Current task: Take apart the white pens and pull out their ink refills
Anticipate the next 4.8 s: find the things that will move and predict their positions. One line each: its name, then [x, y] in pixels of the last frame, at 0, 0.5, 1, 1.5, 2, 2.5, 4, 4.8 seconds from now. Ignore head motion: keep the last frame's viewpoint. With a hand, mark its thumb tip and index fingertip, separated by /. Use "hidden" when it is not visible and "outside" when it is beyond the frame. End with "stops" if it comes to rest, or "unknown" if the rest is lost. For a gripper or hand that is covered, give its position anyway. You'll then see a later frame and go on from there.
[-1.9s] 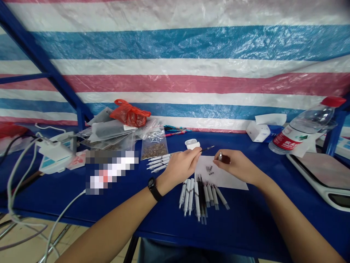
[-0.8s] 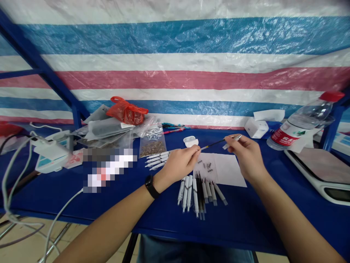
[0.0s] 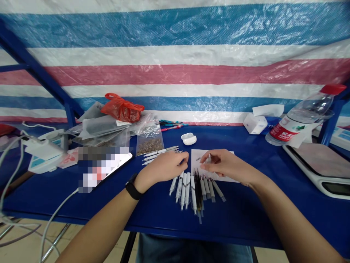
grey pen grip section: [209, 159] [207, 170] hidden hidden hidden hidden hidden hidden
white pen: [150, 161] [150, 161] [150, 161] [178, 150] [178, 158] [197, 154] [205, 155] [214, 152]
left hand: [183, 162]/[183, 166] [196, 165]/[195, 171] [191, 162]/[202, 154] [178, 150]/[179, 152] [175, 159]/[173, 160] [194, 154]/[192, 156] [201, 152]/[193, 167] [204, 152]/[191, 165]
right hand: [199, 169]/[202, 169] [199, 174]/[203, 178] [211, 141]/[215, 150] [211, 140]/[216, 149] [212, 141]/[216, 149] [198, 152]/[207, 164] [207, 144]/[219, 166] [215, 136]/[226, 159]

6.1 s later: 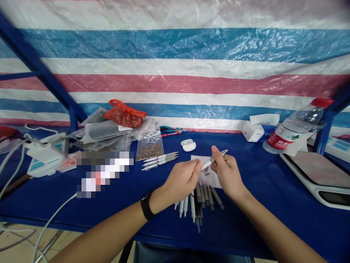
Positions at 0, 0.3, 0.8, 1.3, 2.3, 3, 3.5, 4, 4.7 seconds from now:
white pen: [208, 164] [208, 166] [209, 168] [214, 180] [202, 162] [199, 160] [197, 163] stops
left hand: [203, 163]/[197, 177] [210, 168]/[197, 179] [210, 171]/[199, 185] [219, 175]/[210, 193] [204, 165]/[196, 174] [201, 163]/[196, 172] [202, 165]/[202, 167] stops
right hand: [212, 145]/[222, 167] [212, 147]/[224, 170] [211, 146]/[224, 168] [218, 149]/[228, 173] [209, 149]/[212, 143] [207, 150]/[207, 145] [205, 152]/[208, 145] [204, 153]/[209, 143] [204, 152]/[209, 142]

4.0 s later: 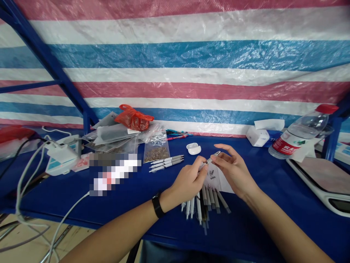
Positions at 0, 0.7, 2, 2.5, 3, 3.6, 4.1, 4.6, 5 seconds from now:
white pen: [203, 165] [202, 166] [202, 164] [199, 162] [199, 162] [195, 162] [197, 164] [199, 167] [195, 166]
grey pen grip section: [214, 156] [216, 157] [221, 154] [215, 163] [218, 160] [213, 168] hidden hidden hidden
black ink refill: hidden hidden [210, 160] [209, 154] [209, 155] [206, 153] [208, 155] [207, 160] [213, 173]
left hand: [207, 166]/[207, 167] [208, 166]/[208, 170] [205, 164]/[207, 168] [203, 161]/[204, 165] [203, 161]/[204, 165] [201, 161]/[201, 166] [202, 163]/[201, 167] [203, 166]/[202, 171] [193, 166]/[193, 170]
right hand: [210, 156]/[215, 146] [210, 155]/[214, 146] [217, 151]/[220, 149] [208, 167]/[210, 168] [209, 162]/[211, 164] [201, 175]/[211, 179] [203, 168]/[204, 170] [214, 150]/[215, 156] [211, 154]/[219, 164]

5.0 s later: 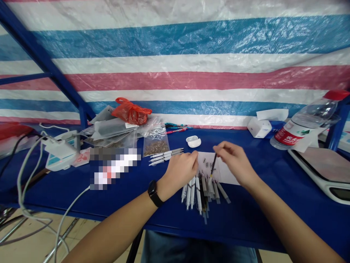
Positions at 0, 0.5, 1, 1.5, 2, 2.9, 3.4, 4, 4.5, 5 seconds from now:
white pen: [195, 159] [186, 170] [176, 183] [178, 185] stops
left hand: [193, 159]/[193, 162] [180, 151]/[179, 155] [182, 167]/[186, 170] [187, 163]/[179, 167] [184, 166]/[178, 167] stops
right hand: [211, 146]/[219, 156] [205, 153]/[214, 163] [206, 153]/[214, 162] [203, 160]/[204, 165] [197, 171]/[195, 174] [201, 168]/[202, 171] [200, 195]/[198, 173] [202, 204]/[198, 174] [203, 208]/[193, 171] [200, 195]/[192, 172]

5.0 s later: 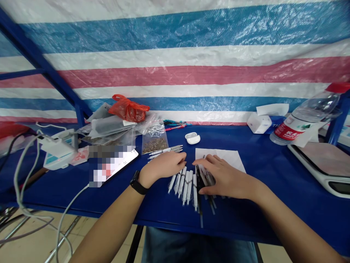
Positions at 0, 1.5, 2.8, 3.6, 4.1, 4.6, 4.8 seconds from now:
white pen: [166, 149] [166, 149] [186, 147] [210, 155] [210, 153] [211, 154] [214, 158]
left hand: [184, 163]/[178, 166] [187, 164]/[179, 166] [185, 148]/[188, 148] [211, 160]/[216, 149] [210, 157]/[210, 154] [208, 157]/[203, 168] [211, 159]/[207, 170]
right hand: [199, 191]/[191, 168] [196, 184]/[198, 178] [201, 158]/[206, 165] [211, 149]/[227, 166] [211, 145]/[227, 164] [211, 144]/[222, 162] [209, 146]/[220, 161]

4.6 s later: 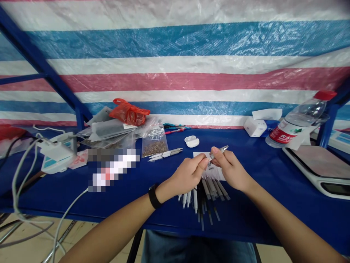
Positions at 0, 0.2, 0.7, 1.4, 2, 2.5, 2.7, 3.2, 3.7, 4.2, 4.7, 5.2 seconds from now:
white pen: [211, 157] [214, 161] [205, 153] [201, 151] [207, 152] [206, 146] [208, 150] [202, 152] [203, 149] [203, 147] [179, 173] [172, 174]
left hand: [208, 159]/[203, 171] [211, 162]/[206, 172] [205, 158]/[201, 166] [202, 157]/[197, 165] [205, 159]/[201, 166] [202, 153]/[203, 162] [204, 158]/[206, 165] [199, 160]/[201, 163] [201, 157]/[202, 160] [200, 155]/[201, 155] [189, 168]/[192, 185] [185, 168]/[191, 183]
right hand: [211, 147]/[222, 165] [209, 150]/[219, 164] [211, 150]/[208, 138] [213, 138]/[216, 129] [218, 143]/[211, 137] [211, 147]/[207, 139] [211, 149]/[202, 143] [202, 148]/[202, 153] [205, 147]/[206, 152] [203, 136]/[215, 156] [194, 154]/[199, 171] [215, 139]/[209, 151]

